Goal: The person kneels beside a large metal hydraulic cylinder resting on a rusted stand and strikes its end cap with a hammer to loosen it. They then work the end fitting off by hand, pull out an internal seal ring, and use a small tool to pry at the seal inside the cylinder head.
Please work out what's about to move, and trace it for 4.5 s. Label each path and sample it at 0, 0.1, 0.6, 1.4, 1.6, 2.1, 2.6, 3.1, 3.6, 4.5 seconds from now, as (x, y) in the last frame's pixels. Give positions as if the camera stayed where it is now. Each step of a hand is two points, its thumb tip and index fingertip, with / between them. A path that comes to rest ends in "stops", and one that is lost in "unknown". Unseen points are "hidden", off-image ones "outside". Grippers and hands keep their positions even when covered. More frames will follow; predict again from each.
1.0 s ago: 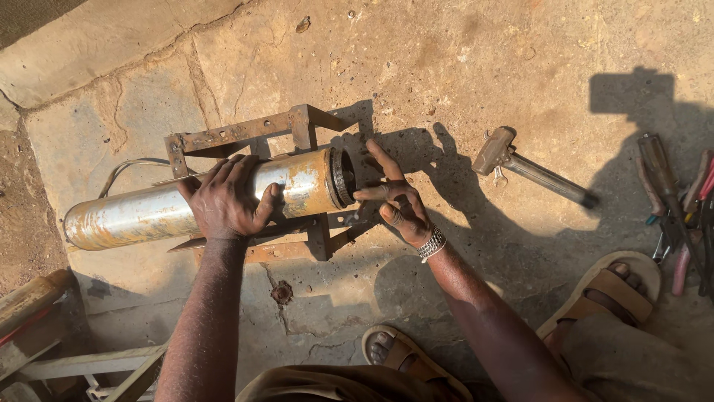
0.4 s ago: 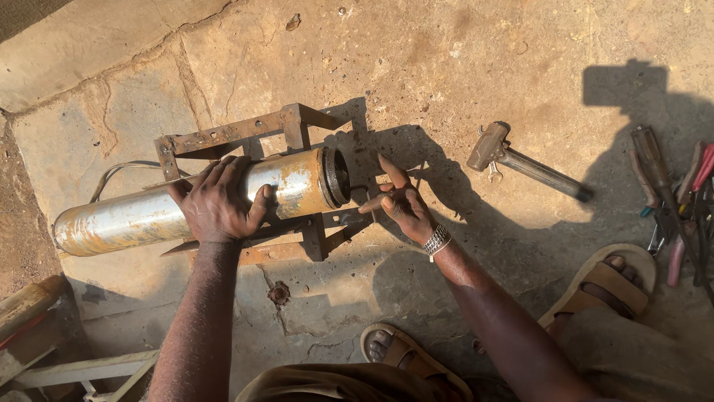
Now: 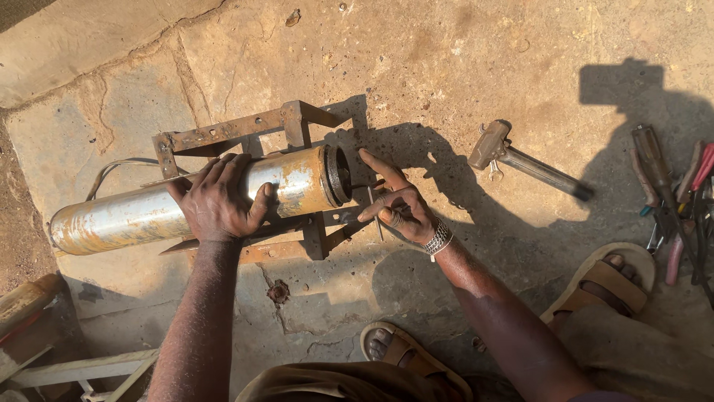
L-shaped hex key: (374, 207) (375, 175) (372, 176) (371, 190) (394, 171) (427, 157) (417, 165) (406, 173) (394, 182) (348, 200)
small dark bolt: hidden hidden hidden hidden (357, 172) (389, 147) (389, 147) outside hidden hidden
left hand: (271, 182)/(245, 155) (271, 181)/(245, 155) (272, 183)/(245, 156) (271, 182)/(244, 156) (270, 183)/(245, 157) (274, 182)/(246, 155) (278, 182)/(248, 153) (280, 180)/(249, 151) (273, 183)/(247, 153) (314, 204)/(329, 146)
right hand: (384, 194)/(373, 151) (377, 179)/(374, 145) (370, 184)/(372, 176) (364, 187)/(368, 188) (384, 174)/(386, 175) (416, 157)/(419, 140) (400, 156)/(398, 132) (481, 48)/(477, 14) (388, 158)/(385, 144) (362, 183)/(350, 181)

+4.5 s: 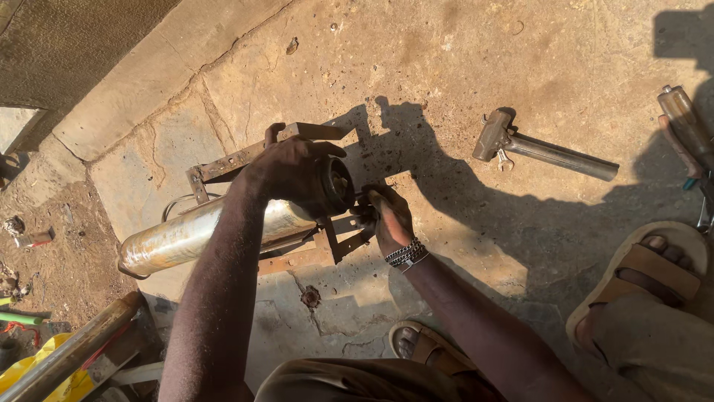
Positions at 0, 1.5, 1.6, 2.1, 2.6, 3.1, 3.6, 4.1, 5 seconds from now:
metal-handled hammer: (531, 147) (531, 147) (531, 147) (531, 147) (522, 151) (397, 213) (417, 206) (415, 206) (514, 133)
L-shaped hex key: (363, 205) (382, 207) (378, 199) (369, 192) (371, 196) (369, 201) stops
left hand: (324, 214)/(334, 158) (328, 205)/(281, 160) (323, 201)/(254, 164) (371, 210)/(380, 204) (379, 211)/(386, 215) (377, 214)/(386, 211) (378, 210)/(386, 218) (376, 211)/(384, 216) (342, 185)/(328, 150)
right hand: (374, 188)/(363, 187) (377, 178)/(380, 181) (372, 174)/(376, 175) (396, 159)/(401, 150) (496, 149)/(509, 135) (400, 196)/(385, 206) (406, 189)/(395, 199) (410, 187)/(402, 198) (510, 147)/(527, 121)

